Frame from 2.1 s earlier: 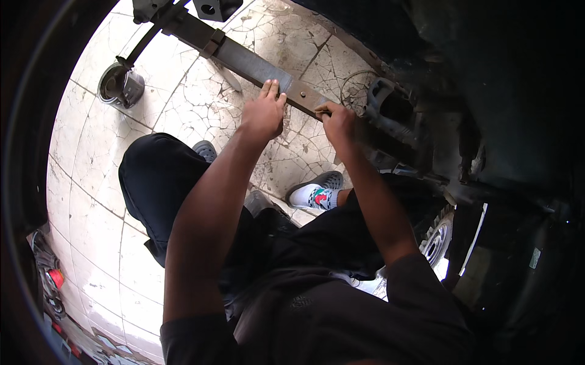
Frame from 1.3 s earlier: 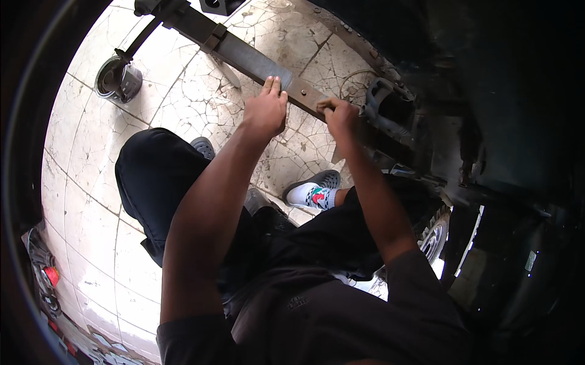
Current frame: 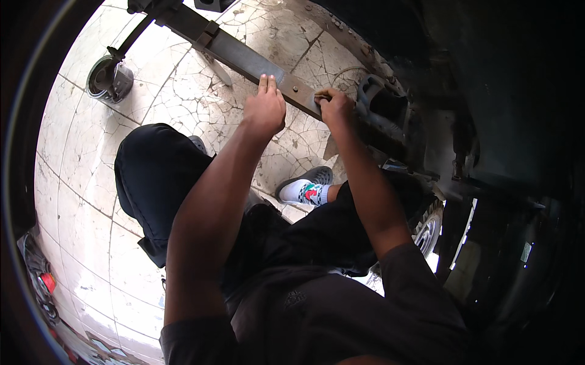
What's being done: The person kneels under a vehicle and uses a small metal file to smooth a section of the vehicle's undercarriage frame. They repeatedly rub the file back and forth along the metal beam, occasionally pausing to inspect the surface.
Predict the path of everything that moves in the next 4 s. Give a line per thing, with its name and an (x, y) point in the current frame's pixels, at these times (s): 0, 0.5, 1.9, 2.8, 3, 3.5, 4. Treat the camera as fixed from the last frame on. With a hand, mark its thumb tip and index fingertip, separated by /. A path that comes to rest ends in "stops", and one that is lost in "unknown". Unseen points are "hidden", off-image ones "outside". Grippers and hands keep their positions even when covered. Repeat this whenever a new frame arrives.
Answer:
small folded brown abrasive piece (sandpaper/file): (323, 98) (320, 111) (292, 167) (267, 153) (258, 157) (248, 167) (229, 183)
left hand: (278, 101)/(274, 88) (273, 109)/(273, 105) (292, 176)/(290, 156) (268, 159)/(265, 152) (256, 160)/(253, 152) (250, 167)/(242, 159) (226, 184)/(224, 177)
right hand: (317, 100)/(317, 97) (314, 111)/(315, 108) (295, 171)/(290, 160) (274, 152)/(270, 146) (265, 155)/(260, 148) (257, 156)/(249, 154) (231, 176)/(227, 172)

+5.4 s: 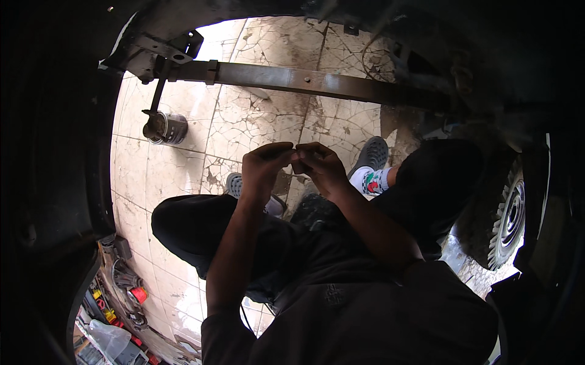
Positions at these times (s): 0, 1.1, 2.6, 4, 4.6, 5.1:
small folded brown abrasive piece (sandpaper/file): (296, 159) (302, 156) (311, 146) (312, 145) (305, 146) (299, 146)
left hand: (294, 155)/(289, 146) (293, 149)/(295, 141) (304, 155)/(302, 139) (303, 153)/(304, 139) (303, 148)/(301, 142) (296, 145)/(295, 141)
right hand: (303, 152)/(297, 149) (300, 150)/(305, 143) (311, 148)/(309, 144) (312, 144)/(314, 137) (309, 146)/(308, 138) (305, 155)/(304, 140)

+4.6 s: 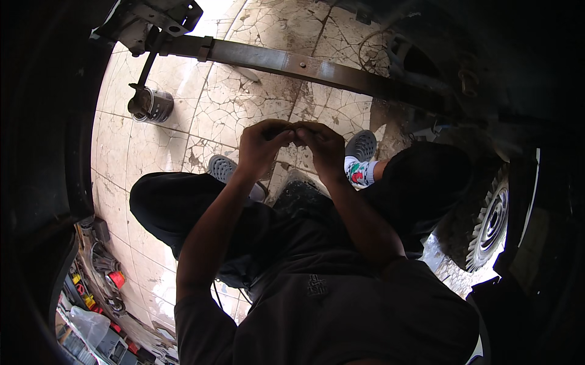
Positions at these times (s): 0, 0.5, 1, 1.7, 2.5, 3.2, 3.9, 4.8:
small folded brown abrasive piece (sandpaper/file): (294, 131) (288, 131) (282, 132) (292, 136) (292, 139) (301, 129) (354, 83) (347, 64)
left hand: (292, 133)/(290, 127) (285, 130)/(284, 126) (280, 129)/(278, 123) (289, 140)/(289, 132) (288, 143)/(286, 136) (298, 132)/(299, 127) (316, 92)/(313, 92) (289, 79)/(289, 78)
right hand: (298, 132)/(297, 124) (293, 140)/(293, 125) (285, 143)/(285, 126) (297, 141)/(296, 134) (297, 145)/(295, 137) (306, 132)/(299, 125) (349, 85)/(350, 82) (339, 66)/(343, 64)

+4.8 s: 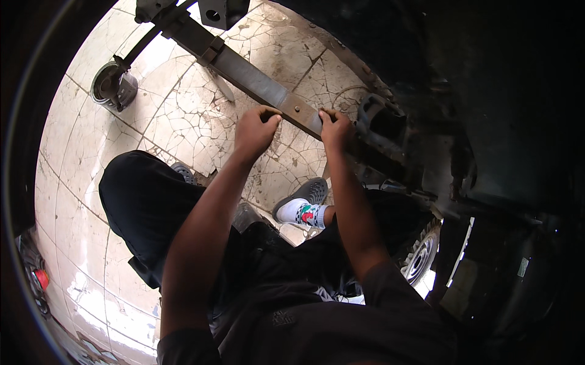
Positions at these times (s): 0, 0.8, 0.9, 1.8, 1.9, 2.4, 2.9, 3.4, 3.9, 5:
small folded brown abrasive piece (sandpaper/file): (327, 115) (322, 153) (329, 155) (325, 167) (324, 167) (328, 130) (323, 131) (326, 125) (325, 129) (328, 123)
left hand: (280, 119)/(277, 117) (320, 151)/(316, 151) (327, 151)/(325, 155) (324, 170)/(324, 163) (326, 170)/(324, 160) (280, 146)/(280, 129) (284, 141)/(282, 114) (281, 145)/(282, 113) (279, 109)/(284, 101) (286, 65)/(270, 74)
right hand: (320, 115)/(323, 114) (321, 156)/(321, 154) (327, 159)/(328, 155) (330, 169)/(327, 164) (332, 166)/(329, 164) (323, 131)/(325, 125) (319, 132)/(319, 125) (323, 128)/(323, 120) stops

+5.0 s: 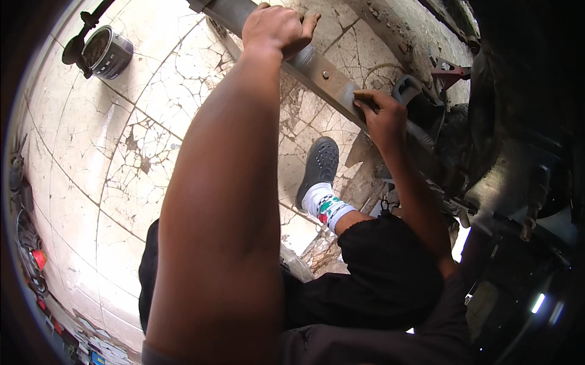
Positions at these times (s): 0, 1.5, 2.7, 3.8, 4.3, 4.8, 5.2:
small folded brown abrasive piece (sandpaper/file): (365, 101) (360, 106) (353, 103) (354, 106) (356, 98) (361, 94) (358, 101)
left hand: (315, 20)/(292, 32) (302, 13)/(290, 22) (305, 11)/(293, 24) (309, 17)/(300, 16) (307, 14)/(299, 10) (302, 15)/(296, 18) (310, 13)/(301, 19)
right hand: (357, 104)/(357, 94) (354, 107)/(356, 97) (346, 104)/(347, 96) (347, 110)/(348, 99) (348, 100)/(349, 89) stops

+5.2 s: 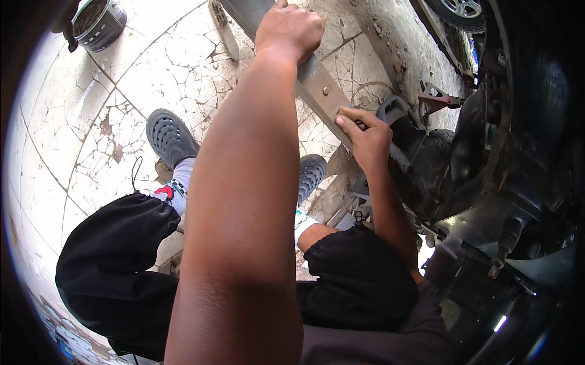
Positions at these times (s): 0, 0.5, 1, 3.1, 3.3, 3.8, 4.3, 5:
small folded brown abrasive piece (sandpaper/file): (349, 118) (349, 117) (360, 111) (363, 125) (369, 122) (367, 117) (364, 126) (365, 122)
left hand: (324, 20)/(311, 23) (317, 22)/(310, 20) (318, 29)/(307, 20) (334, 16)/(315, 2) (331, 17)/(318, 3) (329, 14)/(316, 1) (327, 14)/(313, 3) (327, 17)/(314, 7)
right hand: (341, 117)/(345, 107) (340, 117)/(346, 107) (348, 114)/(354, 107) (352, 131)/(359, 122) (357, 126)/(364, 118) (357, 120)/(364, 113) (352, 129)/(358, 120) (356, 123)/(363, 114)

